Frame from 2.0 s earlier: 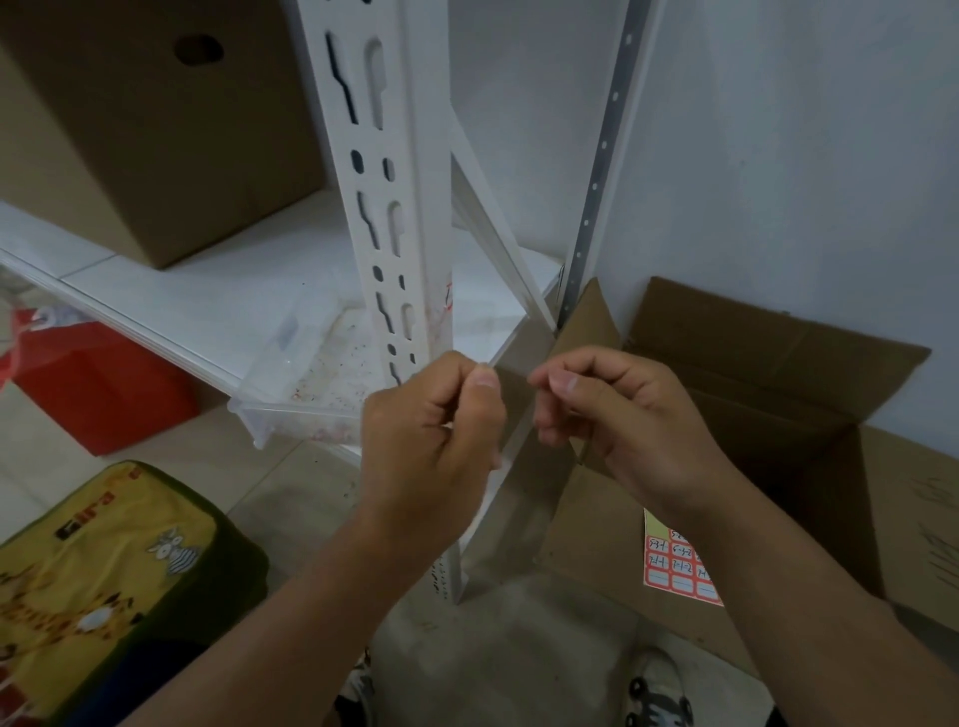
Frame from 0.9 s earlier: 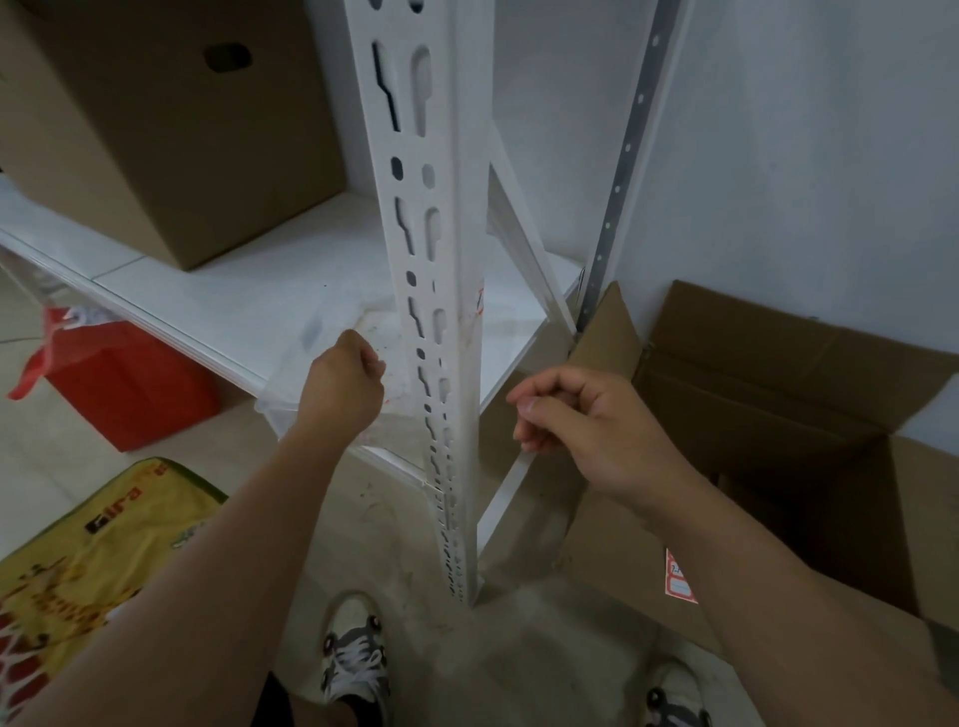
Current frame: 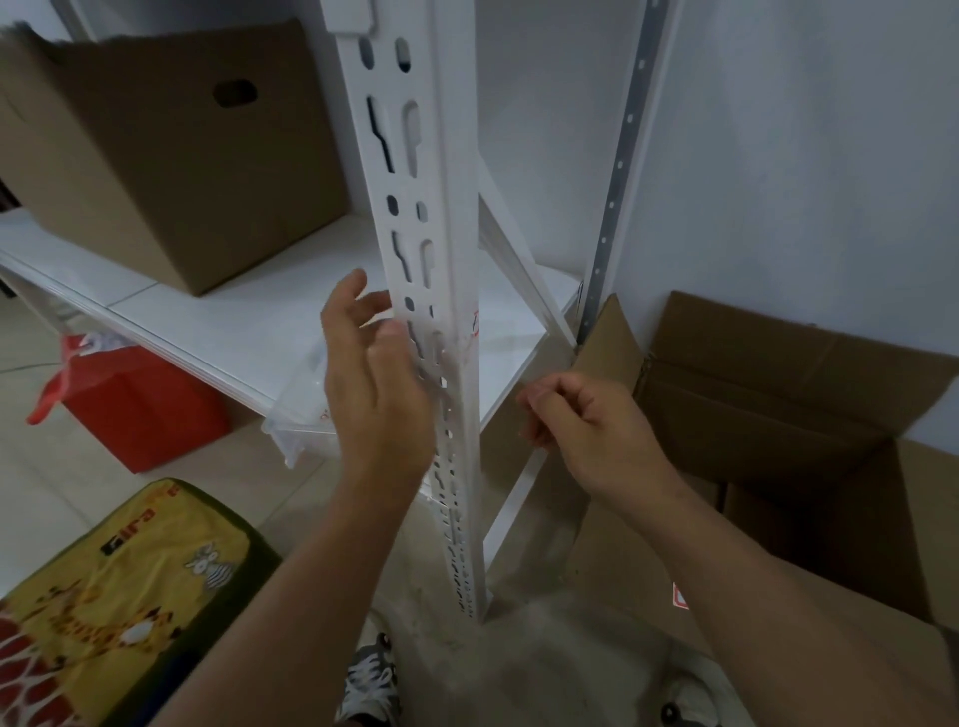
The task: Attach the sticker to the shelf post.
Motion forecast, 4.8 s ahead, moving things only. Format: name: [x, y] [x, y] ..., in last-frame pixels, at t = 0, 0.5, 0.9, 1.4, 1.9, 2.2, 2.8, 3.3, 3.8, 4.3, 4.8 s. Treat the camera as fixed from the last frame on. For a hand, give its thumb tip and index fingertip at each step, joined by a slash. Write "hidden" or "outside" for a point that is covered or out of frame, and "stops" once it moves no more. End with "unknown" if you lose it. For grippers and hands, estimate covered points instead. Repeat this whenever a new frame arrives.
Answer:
left hand: [389, 318]/[375, 267] [479, 300]/[355, 243] [468, 310]/[360, 244] [469, 313]/[359, 247] [467, 314]/[364, 245] [472, 311]/[362, 245] [468, 313]/[363, 244] [467, 315]/[363, 246] [471, 319]/[365, 250] [454, 339]/[373, 248] [407, 335]/[415, 281]
right hand: [533, 388]/[512, 406] [542, 392]/[523, 377] [552, 398]/[532, 385] [546, 400]/[525, 387] [552, 407]/[531, 397] [546, 403]/[525, 391] [554, 409]/[535, 399] [554, 410]/[537, 398] [550, 405]/[533, 392] [508, 349]/[501, 315] [483, 339]/[481, 327]

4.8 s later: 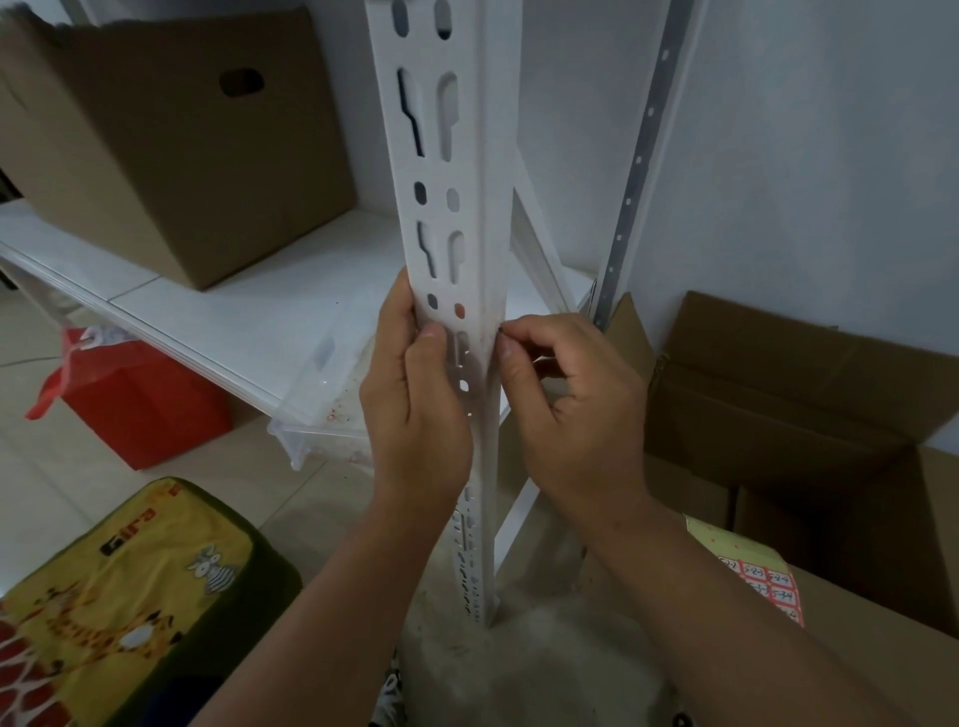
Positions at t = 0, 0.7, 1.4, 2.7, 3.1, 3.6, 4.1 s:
small red and white sticker: [500, 338] [500, 342] [499, 342] [532, 354] [562, 370] hidden hidden
left hand: [426, 335]/[436, 277] [440, 338]/[435, 267] [447, 343]/[448, 274] [498, 370]/[433, 296] [549, 369]/[545, 350] [575, 379]/[570, 354] [601, 385]/[594, 381]
right hand: [509, 340]/[506, 327] [506, 354]/[496, 345] [505, 338]/[504, 348] [546, 358]/[525, 367] [607, 374]/[565, 387] [629, 379]/[572, 371] [641, 387]/[595, 402]

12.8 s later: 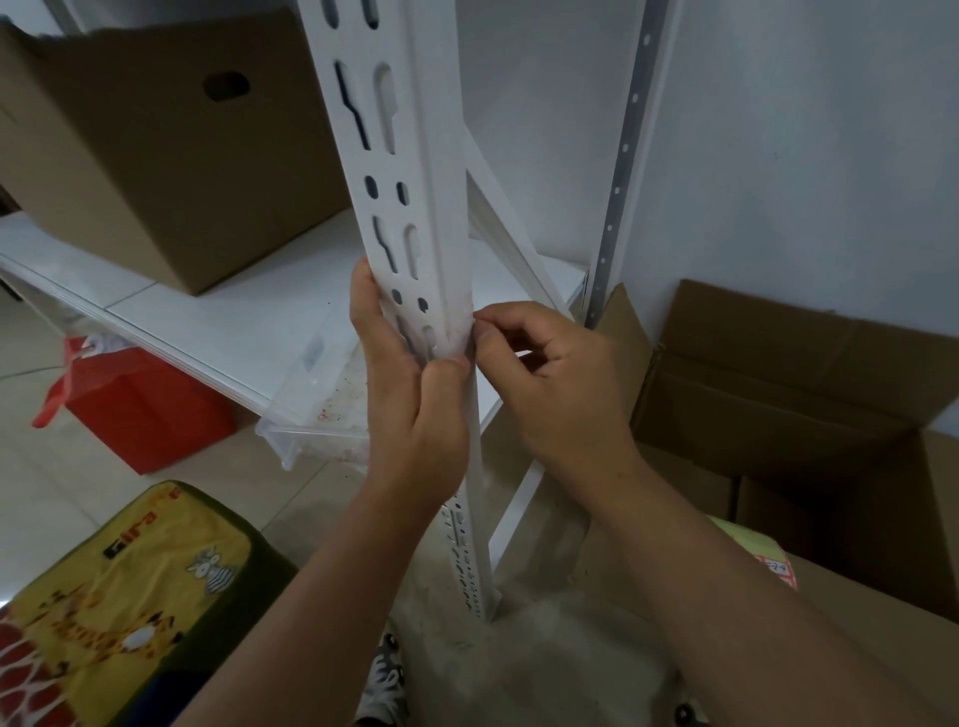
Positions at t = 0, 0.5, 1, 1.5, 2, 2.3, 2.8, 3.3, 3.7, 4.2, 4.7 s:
left hand: [460, 339]/[383, 226] [464, 351]/[375, 252] [510, 357]/[506, 324] [353, 326]/[405, 353] [335, 307]/[354, 304] [361, 325]/[360, 326] [394, 332]/[399, 356] [383, 357]/[368, 341] [379, 296]/[459, 315] [398, 307]/[436, 286] [403, 315]/[418, 275]
right hand: [479, 318]/[465, 312] [504, 333]/[491, 330] [523, 362]/[510, 360] [511, 341]/[498, 338] [473, 322]/[465, 307] [474, 322]/[470, 311] [469, 313]/[462, 321] [469, 310]/[466, 306] [471, 310]/[467, 319] [471, 307]/[467, 311] [491, 307]/[481, 319]

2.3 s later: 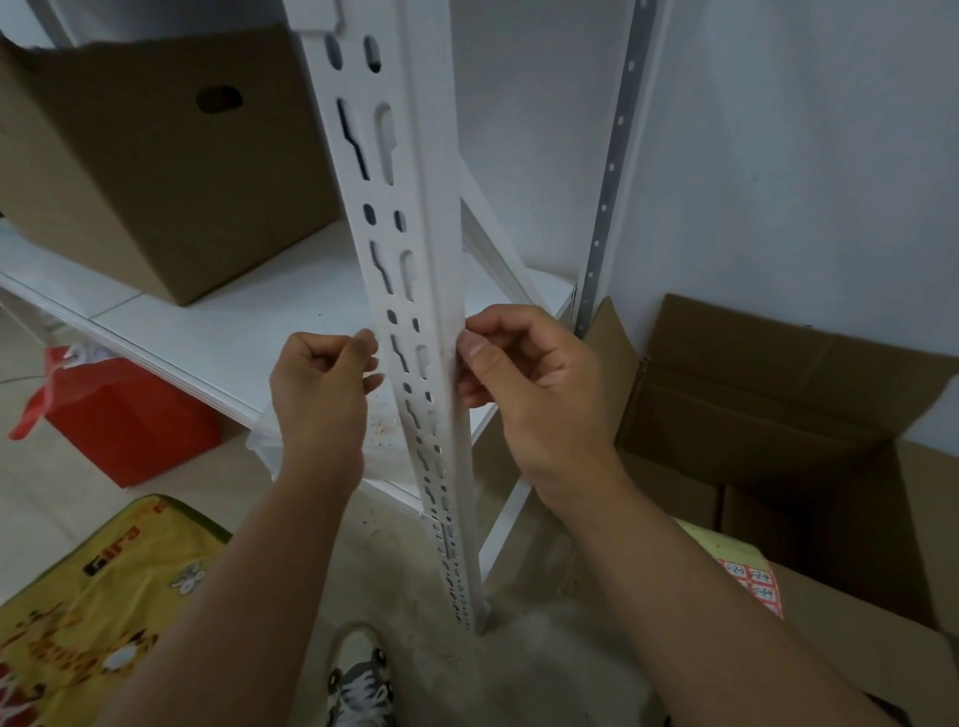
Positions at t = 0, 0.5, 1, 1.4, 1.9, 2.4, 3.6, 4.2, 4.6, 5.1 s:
left hand: [355, 340]/[354, 342] [387, 347]/[392, 369] [376, 371]/[361, 354] [374, 312]/[453, 332] [394, 326]/[430, 304] [399, 335]/[413, 293] [413, 340]/[430, 319] [425, 349]/[428, 315] stops
right hand: [468, 340]/[464, 329] [463, 331]/[455, 339] [462, 329]/[460, 325] [464, 328]/[461, 337] [464, 325]/[461, 329] [484, 325]/[474, 337] [474, 324]/[455, 333] stops

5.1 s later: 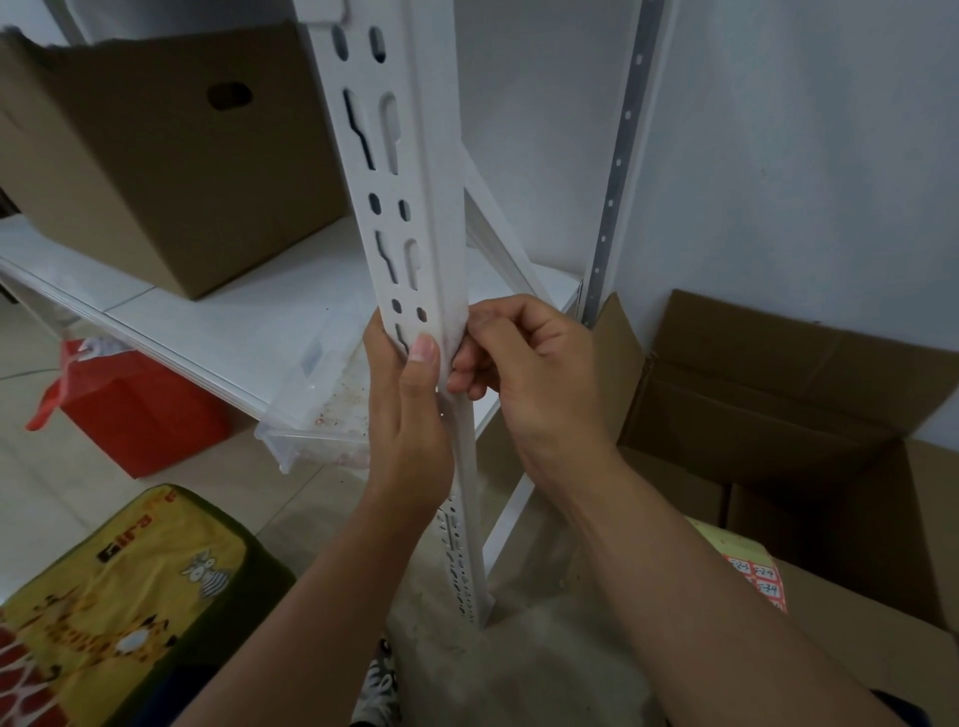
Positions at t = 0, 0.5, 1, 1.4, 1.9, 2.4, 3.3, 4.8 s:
tiny white sticker scrap: hidden [471, 326] [473, 326] [475, 326] [477, 326] [488, 329] [512, 335] hidden
left hand: [426, 337]/[429, 308] [422, 340]/[437, 317] [422, 340]/[441, 319] [422, 346]/[440, 332] [419, 341]/[440, 325] [420, 345]/[442, 338] [507, 359]/[476, 316] [349, 320]/[359, 317]
right hand: [476, 318]/[457, 329] [479, 321]/[457, 326] [474, 321]/[459, 325] [464, 316]/[468, 326] [494, 323]/[463, 326] [470, 326]/[475, 330] [522, 342]/[507, 343] [478, 337]/[457, 350]

